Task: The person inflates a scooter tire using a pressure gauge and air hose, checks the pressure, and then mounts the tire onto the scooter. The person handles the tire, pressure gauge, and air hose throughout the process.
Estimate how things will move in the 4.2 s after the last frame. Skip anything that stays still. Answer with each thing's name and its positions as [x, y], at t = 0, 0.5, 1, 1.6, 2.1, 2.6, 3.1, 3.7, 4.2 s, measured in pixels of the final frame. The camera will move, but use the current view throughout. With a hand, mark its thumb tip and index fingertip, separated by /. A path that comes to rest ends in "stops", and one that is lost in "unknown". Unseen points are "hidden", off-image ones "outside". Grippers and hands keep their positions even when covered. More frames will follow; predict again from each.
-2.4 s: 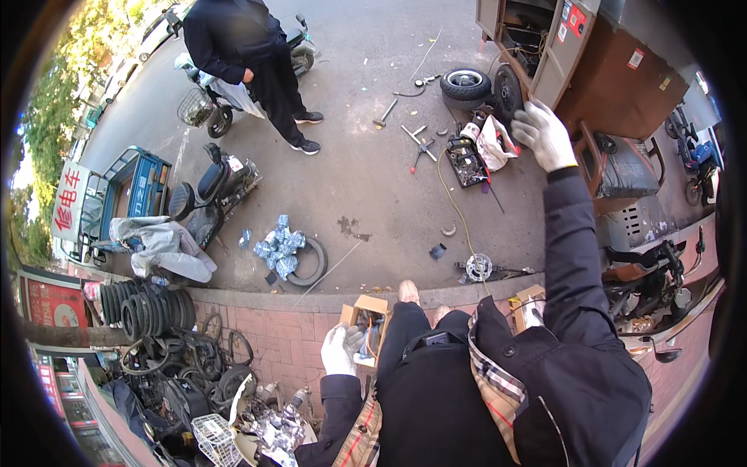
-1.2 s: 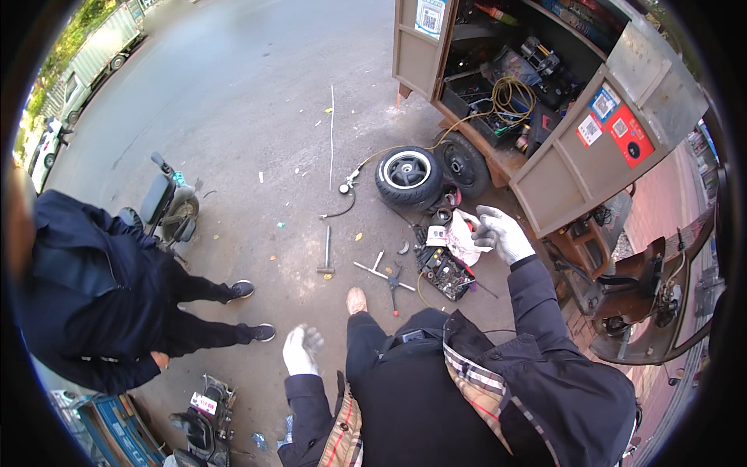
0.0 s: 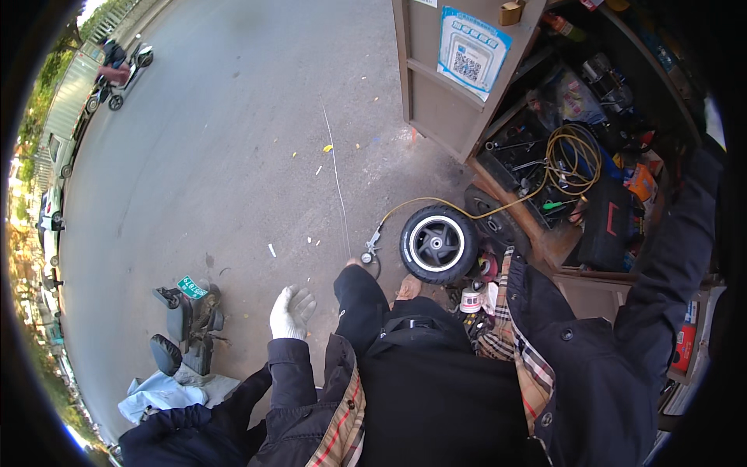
small metal valve core tool: hidden hidden hidden hidden hidden [399, 256] [414, 249] [421, 245] [410, 261]
left hand: [284, 287]/[295, 286] [302, 165]/[309, 172] [333, 104]/[337, 116] [367, 194]/[363, 199] [391, 213]/[388, 216] [424, 241]/[423, 245] [421, 242]/[427, 246] [419, 242]/[427, 247] [420, 242]/[421, 244]

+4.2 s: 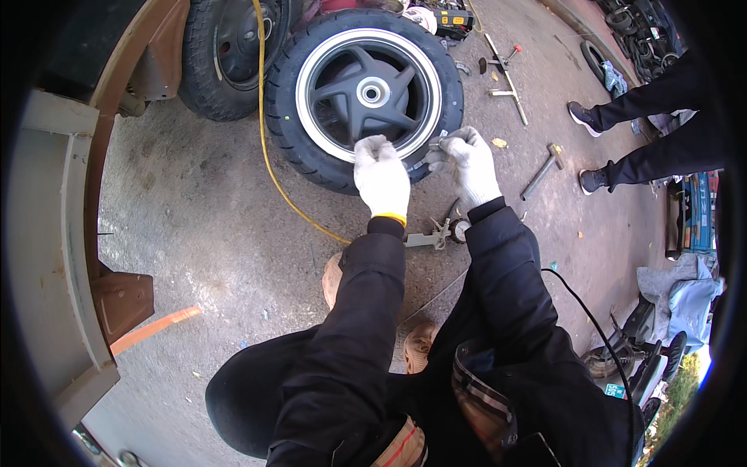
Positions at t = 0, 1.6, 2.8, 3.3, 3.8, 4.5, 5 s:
small metal valve core tool: [441, 137] [391, 137] hidden hidden hidden hidden hidden
left hand: [385, 143]/[386, 139] [371, 149]/[373, 134] [390, 142]/[393, 123] stops
right hand: [445, 140]/[448, 139] [398, 140]/[403, 139] [387, 126]/[403, 142] [389, 132]/[404, 138] [390, 138]/[401, 136] stops

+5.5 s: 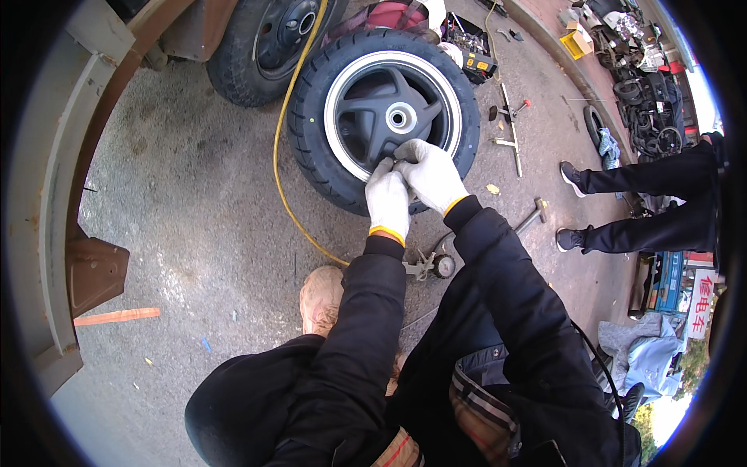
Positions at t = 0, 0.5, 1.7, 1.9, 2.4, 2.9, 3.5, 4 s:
right hand: [404, 160]/[401, 155] [400, 159]/[401, 153] [406, 164]/[406, 156] [406, 164]/[411, 159] [409, 164]/[415, 160] [400, 156]/[411, 162] stops

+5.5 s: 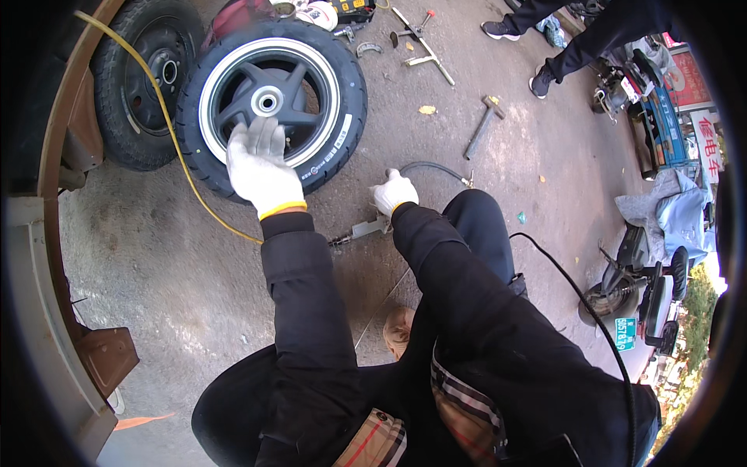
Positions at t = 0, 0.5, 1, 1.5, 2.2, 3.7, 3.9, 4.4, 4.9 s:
tire inflator with pressure gauge and air hose: [381, 224] [396, 228] [389, 205] [402, 241] [326, 295] [314, 280] [317, 275] [348, 207] [351, 202]
left hand: [235, 136]/[243, 122] [373, 162]/[376, 161] [387, 212]/[365, 183] [382, 267]/[374, 250] [295, 307]/[287, 297] [309, 128]/[314, 142] [306, 134]/[312, 148] [283, 116]/[307, 137] [290, 122]/[308, 136]
right hand: [375, 185]/[395, 171] [386, 198]/[397, 196] [388, 163]/[391, 166] [416, 156]/[414, 148] [341, 129]/[347, 132] [338, 138]/[325, 135] [334, 145]/[325, 138] [318, 143]/[318, 128] [304, 140]/[308, 135]

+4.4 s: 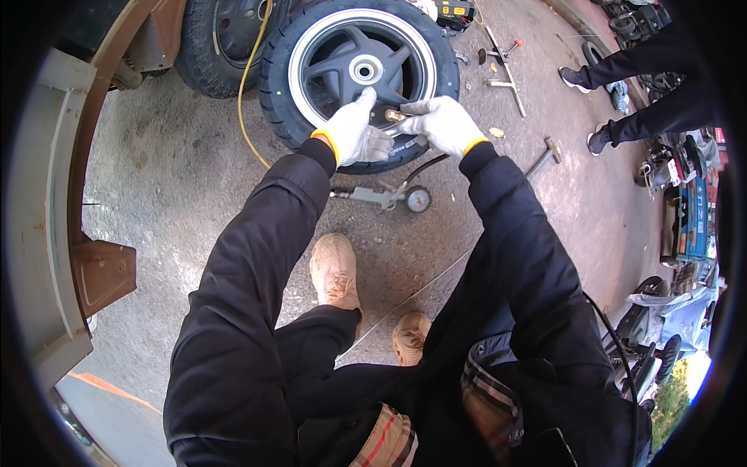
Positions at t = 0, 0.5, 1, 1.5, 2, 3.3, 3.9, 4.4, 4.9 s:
tire inflator with pressure gauge and air hose: [405, 198] [408, 195] [409, 192] [411, 188] [410, 188] [403, 183] [414, 195] [428, 211] [437, 207]
left hand: [372, 90]/[386, 119] [377, 99]/[386, 118] [378, 104]/[388, 124] [373, 109]/[388, 120] stops
right hand: [400, 127]/[401, 114] [387, 120]/[389, 117] [383, 121]/[395, 126] [382, 127]/[389, 126] [378, 124]/[398, 133] [417, 168]/[416, 157] [385, 188]/[389, 187] [386, 223]/[388, 220] [398, 219]/[401, 215]

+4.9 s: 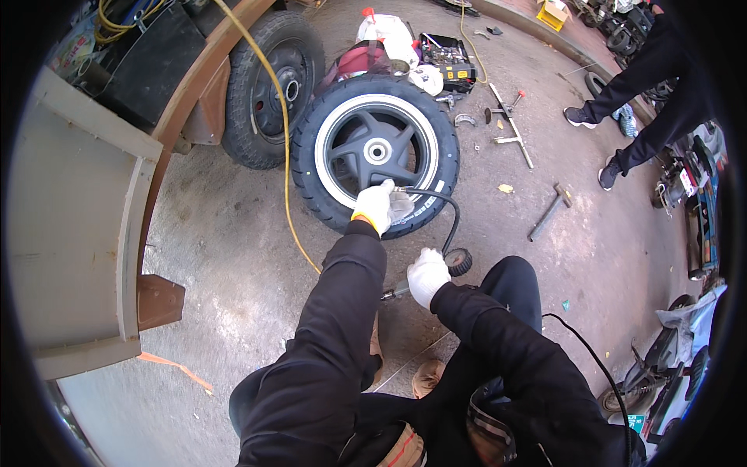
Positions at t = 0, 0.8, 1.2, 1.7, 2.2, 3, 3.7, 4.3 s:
tire inflator with pressure gauge and air hose: [451, 264] [449, 265] [447, 262] [428, 251] [429, 254] [428, 259] [401, 317] [419, 305]
left hand: [387, 180]/[396, 187] [390, 176]/[399, 181] [390, 178]/[399, 183] [390, 179]/[401, 184] [386, 180]/[403, 189] [363, 180]/[371, 194] [397, 170]/[401, 183] [450, 199]/[463, 197]
right hand: [416, 277]/[420, 273] [415, 277]/[415, 271] [411, 277]/[413, 273] [429, 206]/[432, 184] [421, 199]/[429, 180] [400, 198]/[414, 200] [456, 235]/[444, 247] [457, 226]/[430, 236]

